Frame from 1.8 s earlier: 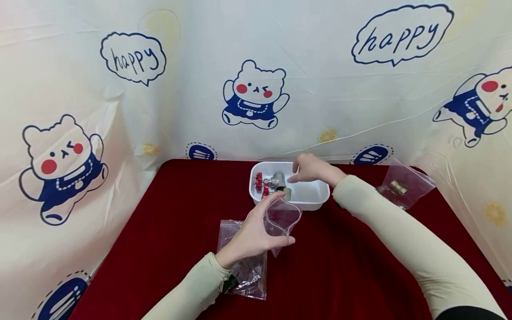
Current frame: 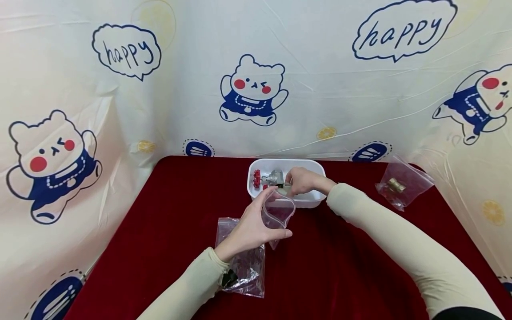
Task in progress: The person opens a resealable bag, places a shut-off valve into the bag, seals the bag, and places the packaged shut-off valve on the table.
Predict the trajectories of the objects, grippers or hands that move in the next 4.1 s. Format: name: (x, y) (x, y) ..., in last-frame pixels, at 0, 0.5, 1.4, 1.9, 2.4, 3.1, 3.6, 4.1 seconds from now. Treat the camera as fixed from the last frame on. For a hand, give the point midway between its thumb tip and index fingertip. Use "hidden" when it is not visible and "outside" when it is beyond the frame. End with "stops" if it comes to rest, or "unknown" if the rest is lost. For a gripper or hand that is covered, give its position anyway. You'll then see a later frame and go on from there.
beige plastic shut-off valve with red handwheel: (279, 189) (281, 188) (281, 185) (283, 181) (286, 177) (291, 174) stops
right hand: (282, 195) (283, 191) (280, 186) (280, 181) (287, 175) (290, 171) (293, 164) (294, 166)

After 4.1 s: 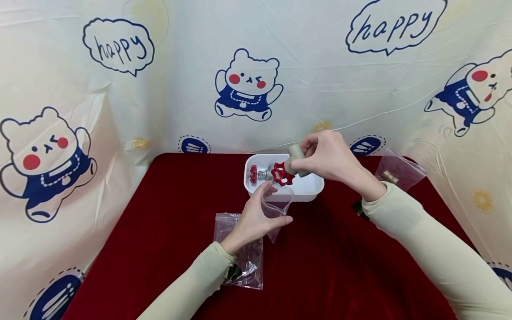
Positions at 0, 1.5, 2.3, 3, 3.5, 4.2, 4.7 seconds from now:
clear resealable bag: (278, 210) (277, 213) (277, 215) (278, 215) (278, 216) (276, 224) (273, 226)
beige plastic shut-off valve with red handwheel: (290, 166) (281, 187) (279, 192) (278, 196) (276, 198) (272, 200) (270, 202)
right hand: (289, 161) (279, 188) (277, 193) (276, 197) (274, 200) (272, 202) (269, 205)

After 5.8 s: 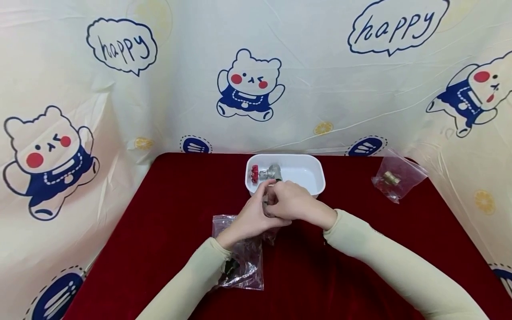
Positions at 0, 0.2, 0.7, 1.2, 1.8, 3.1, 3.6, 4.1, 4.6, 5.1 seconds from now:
clear resealable bag: (271, 227) (270, 221) (268, 220) (271, 218) (286, 218) stops
beige plastic shut-off valve with red handwheel: (269, 208) (267, 218) (267, 220) (270, 219) (287, 223) stops
left hand: (276, 199) (270, 193) (262, 193) (259, 194) (262, 207) stops
right hand: (265, 209) (266, 204) (270, 228) (278, 222) (301, 209) (267, 206) (268, 206) (272, 207) (276, 207) (279, 207)

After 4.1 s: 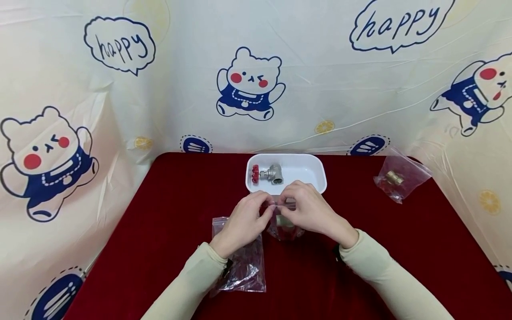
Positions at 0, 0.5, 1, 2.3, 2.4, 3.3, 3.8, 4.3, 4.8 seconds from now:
right hand: (272, 208) (276, 208) (279, 208) (284, 206) (284, 205) (292, 208) (297, 208) stops

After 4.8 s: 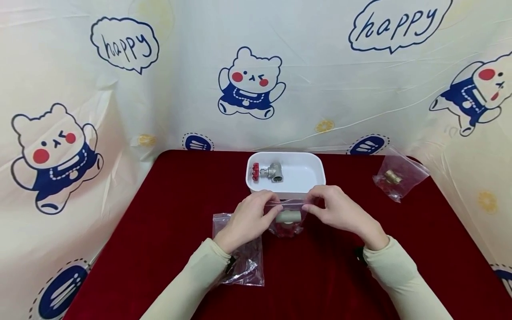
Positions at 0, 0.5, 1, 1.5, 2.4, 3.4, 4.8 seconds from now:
clear resealable bag: (287, 216) (289, 217) (288, 216) (286, 216) (286, 216) (290, 215) (333, 198)
beige plastic shut-off valve with red handwheel: (288, 220) (289, 220) (289, 220) (288, 219) (287, 220) (293, 219) (334, 202)
left hand: (274, 206) (280, 205) (277, 205) (268, 206) (261, 204) (259, 203) (257, 208)
right hand: (296, 207) (285, 206) (287, 206) (287, 207) (281, 206) (288, 208) (335, 189)

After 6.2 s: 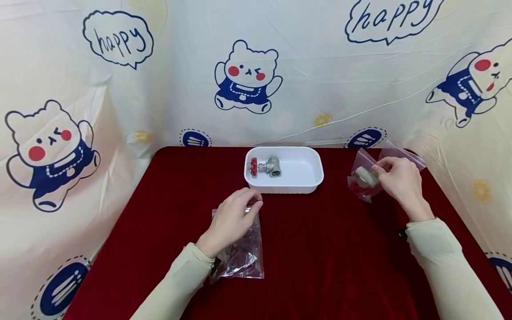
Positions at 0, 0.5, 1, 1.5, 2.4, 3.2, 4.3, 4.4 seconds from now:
clear resealable bag: (366, 176) (371, 175) (373, 175) (377, 174) stops
empty clear resealable bag: (238, 244) (238, 244) (238, 244) (238, 244) (238, 244) (253, 240) (274, 238) (275, 238)
left hand: (254, 204) (252, 203) (244, 201) (227, 226) (202, 243) (224, 239) (253, 232) (255, 232)
right hand: (369, 167) (375, 167) (374, 164) (334, 184) (282, 223) (273, 237) (283, 214) (284, 214)

